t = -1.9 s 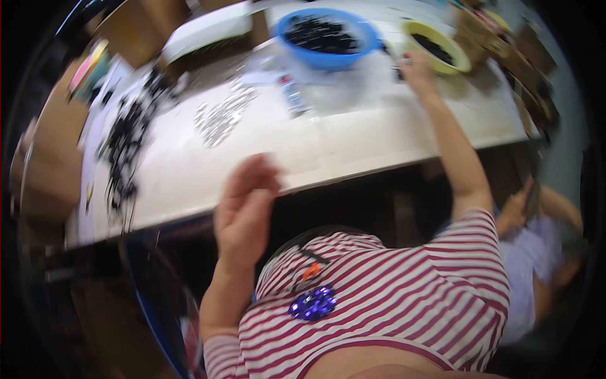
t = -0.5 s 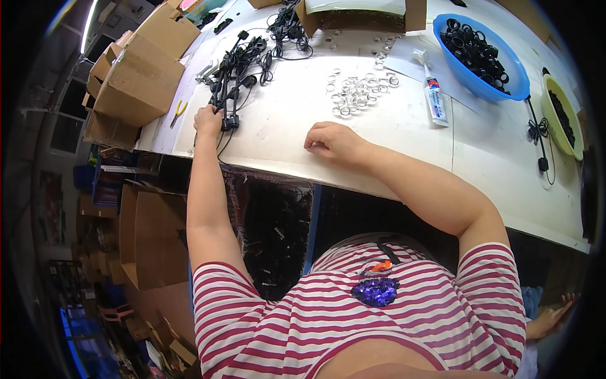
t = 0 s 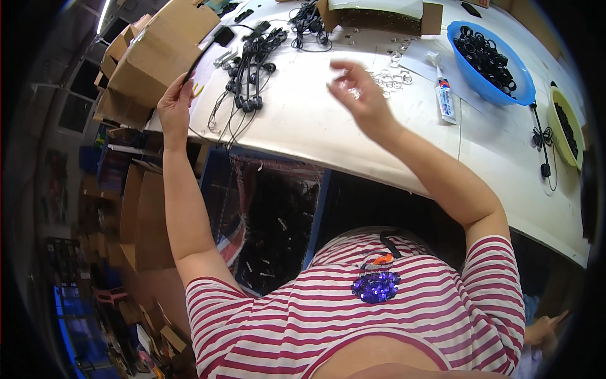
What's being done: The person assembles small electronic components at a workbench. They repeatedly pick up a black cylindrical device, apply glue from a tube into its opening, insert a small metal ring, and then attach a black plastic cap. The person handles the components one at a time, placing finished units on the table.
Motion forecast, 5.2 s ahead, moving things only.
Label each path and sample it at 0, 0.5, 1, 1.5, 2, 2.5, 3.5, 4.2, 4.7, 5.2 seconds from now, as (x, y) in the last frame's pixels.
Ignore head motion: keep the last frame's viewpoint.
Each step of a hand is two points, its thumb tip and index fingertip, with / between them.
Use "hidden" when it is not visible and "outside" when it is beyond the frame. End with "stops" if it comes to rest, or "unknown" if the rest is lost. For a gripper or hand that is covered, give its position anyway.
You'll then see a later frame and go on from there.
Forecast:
black gooseneck lamp with cord: (197, 61) (306, 156) (342, 190) (331, 186) (326, 202) (366, 206) (357, 209) (385, 224) (373, 222) (380, 221)
left hand: (190, 83)/(192, 73) (274, 162)/(264, 146) (249, 163)/(279, 140) (266, 180)/(275, 146) (300, 178)/(313, 147) (378, 217)/(376, 186) (347, 204)/(350, 204) (356, 212)/(357, 209) (355, 202)/(360, 201) (359, 206)/(360, 207)
right hand: (329, 88)/(333, 68) (337, 182)/(346, 187) (363, 211)/(370, 222) (377, 211)/(376, 202) (376, 224)/(372, 206) (356, 187)/(354, 182) (365, 209)/(369, 209) (367, 212)/(369, 217) (367, 206)/(363, 206) (369, 213)/(369, 211)

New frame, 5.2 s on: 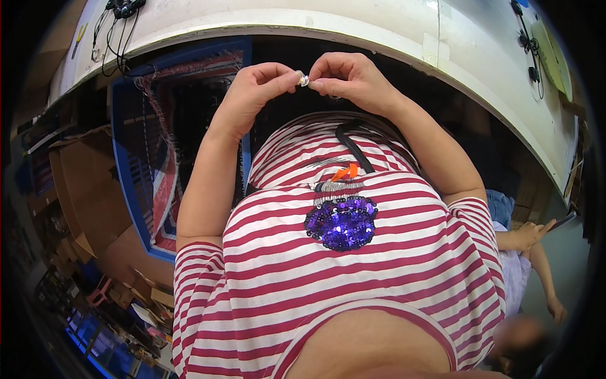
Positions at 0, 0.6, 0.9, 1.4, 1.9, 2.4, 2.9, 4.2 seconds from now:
black gooseneck lamp with cord: (331, 96) (312, 85) (311, 86) (314, 89) (259, 58) (224, 59) (223, 56) (280, 71)
white glue tube: outside outside outside outside outside outside outside (338, 96)
left hand: (296, 78)/(299, 80) (289, 71)/(290, 78) (289, 68)/(291, 74) (290, 71)/(290, 81) (274, 66)/(276, 46) (242, 45)/(245, 51) (260, 45)/(255, 38) (329, 80)/(324, 65)
right hand: (314, 86)/(312, 84) (314, 88)/(309, 77) (312, 88)/(307, 80) (309, 79)/(306, 69) (296, 62)/(295, 48) outside outside (322, 73)/(347, 76)

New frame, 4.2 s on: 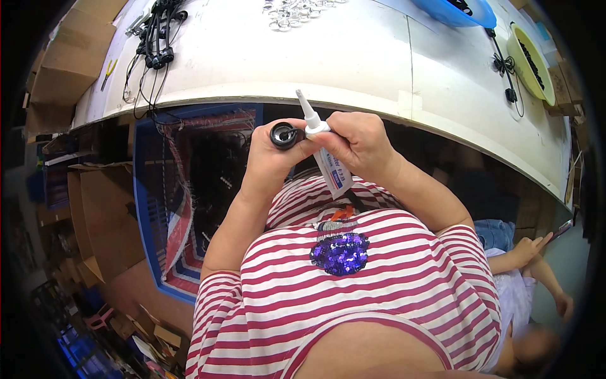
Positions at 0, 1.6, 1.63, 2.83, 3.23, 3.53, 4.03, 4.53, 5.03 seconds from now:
black gooseneck lamp with cord: (285, 137) (283, 139) (283, 139) (287, 131) (277, 133) (286, 129) (292, 127) (266, 124) (248, 123)
white glue tube: (327, 156) (366, 150) (366, 151) (395, 42) (399, 22) stops
left hand: (321, 143)/(317, 131) (312, 146)/(310, 134) (312, 146)/(311, 134) (287, 127)/(304, 102) (278, 126)/(268, 83) (285, 114)/(274, 69) (300, 121)/(292, 75) (276, 111)/(270, 77) (235, 124)/(258, 86)
right hand: (315, 138)/(335, 139) (327, 118)/(346, 155) (326, 120)/(344, 157) (389, 15)/(389, 25) (320, 127)/(317, 117) (306, 167)/(299, 155) (303, 165)/(309, 165) (317, 173)/(315, 166) (288, 29)/(287, 23)

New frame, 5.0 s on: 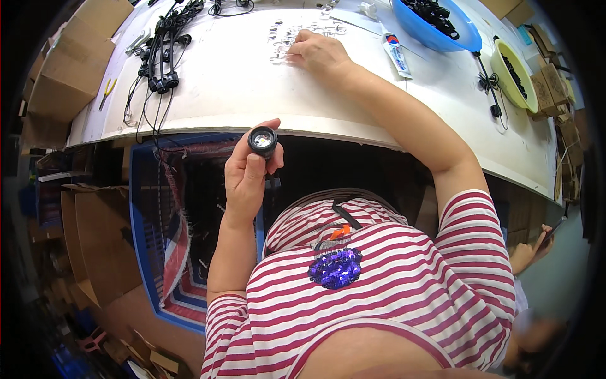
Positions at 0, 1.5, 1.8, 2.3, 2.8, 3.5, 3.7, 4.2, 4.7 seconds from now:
black gooseneck lamp with cord: (266, 156) (291, 145) (291, 146) (284, 149) (297, 157) (308, 151) (306, 148) (309, 149) (314, 154)
small clear round lens: (288, 57) (290, 136) (291, 138) (285, 140) (298, 149) (313, 143) (308, 140) (311, 140) hidden
black plastic ring cap: hidden hidden hidden (415, 1) (338, 84) (349, 70) (350, 73) (338, 95) (322, 147)
left hand: (256, 157)/(272, 119) (302, 149)/(306, 136) (301, 152)/(307, 138) (296, 152)/(300, 141) (311, 164)/(313, 148) (311, 160)/(318, 143) (310, 157)/(316, 143) (313, 157)/(316, 141) (323, 165)/(324, 151)
right hand: (291, 60)/(289, 53) (372, 56)/(365, 37) (413, 12)/outside (416, 4)/(419, 1) (347, 79)/(347, 73) (349, 78)/(348, 69) (350, 81)/(349, 69) (343, 107)/(335, 89) (333, 153)/(316, 135)

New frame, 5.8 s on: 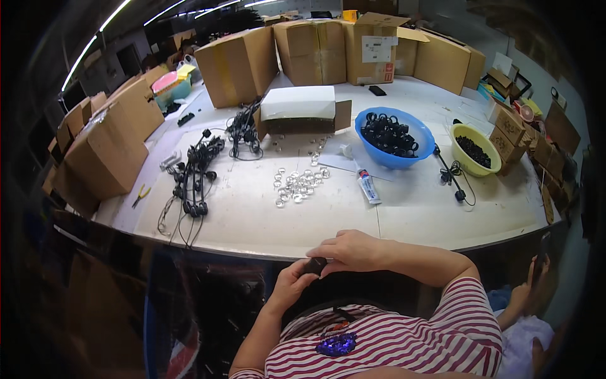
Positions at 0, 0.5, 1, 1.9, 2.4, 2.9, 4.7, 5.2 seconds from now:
black gooseneck lamp with cord: (311, 268) (311, 262) (304, 271) (460, 152) (437, 192) (438, 182) stops
black gooseneck lamp with cord: hidden hidden hidden hidden hidden (187, 176) (287, 239) (291, 265)
black plastic ring cap: (319, 263) (322, 254) (255, 230) hidden hidden hidden hidden hidden
left hand: (316, 276)/(318, 265) (316, 269)/(317, 262) (260, 251)/(275, 231) (268, 259)/(277, 244) (276, 256)/(278, 246) (188, 196)/(179, 191) (216, 252)/(231, 241) (225, 252)/(243, 228)
right hand: (323, 277)/(321, 256) (321, 266)/(327, 252) (321, 298)/(323, 296) (463, 107)/(456, 114) (442, 173)/(442, 165) (293, 229)/(287, 227) (313, 276)/(311, 276) (316, 284)/(317, 278)

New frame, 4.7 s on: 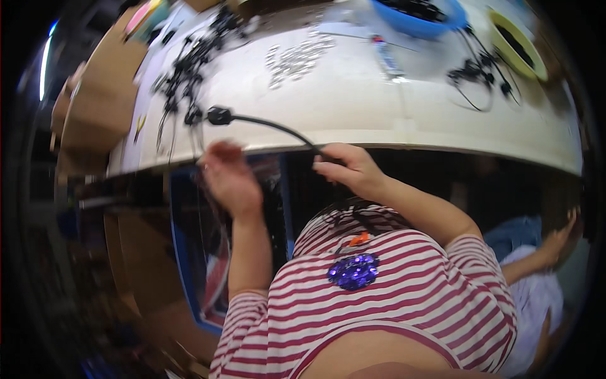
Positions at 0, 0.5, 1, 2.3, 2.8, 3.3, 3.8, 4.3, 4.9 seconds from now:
black gooseneck lamp with cord: (279, 127) (287, 159) (258, 168) (328, 172) (357, 187) (351, 190) (350, 192) (340, 187) (333, 179)
left hand: (197, 164)/(213, 145) (195, 163)/(215, 127) (218, 163)/(221, 130) (291, 173)/(290, 169) (312, 185)/(312, 186) (312, 187)/(311, 187) (308, 181)/(312, 179) stops
right hand: (317, 170)/(316, 169) (327, 179)/(327, 171) (348, 177)/(349, 174) (315, 175)/(318, 172) (324, 176)/(331, 184) (326, 183)/(333, 184) (323, 180)/(321, 182) (327, 183)/(321, 180) (328, 177)/(323, 172)

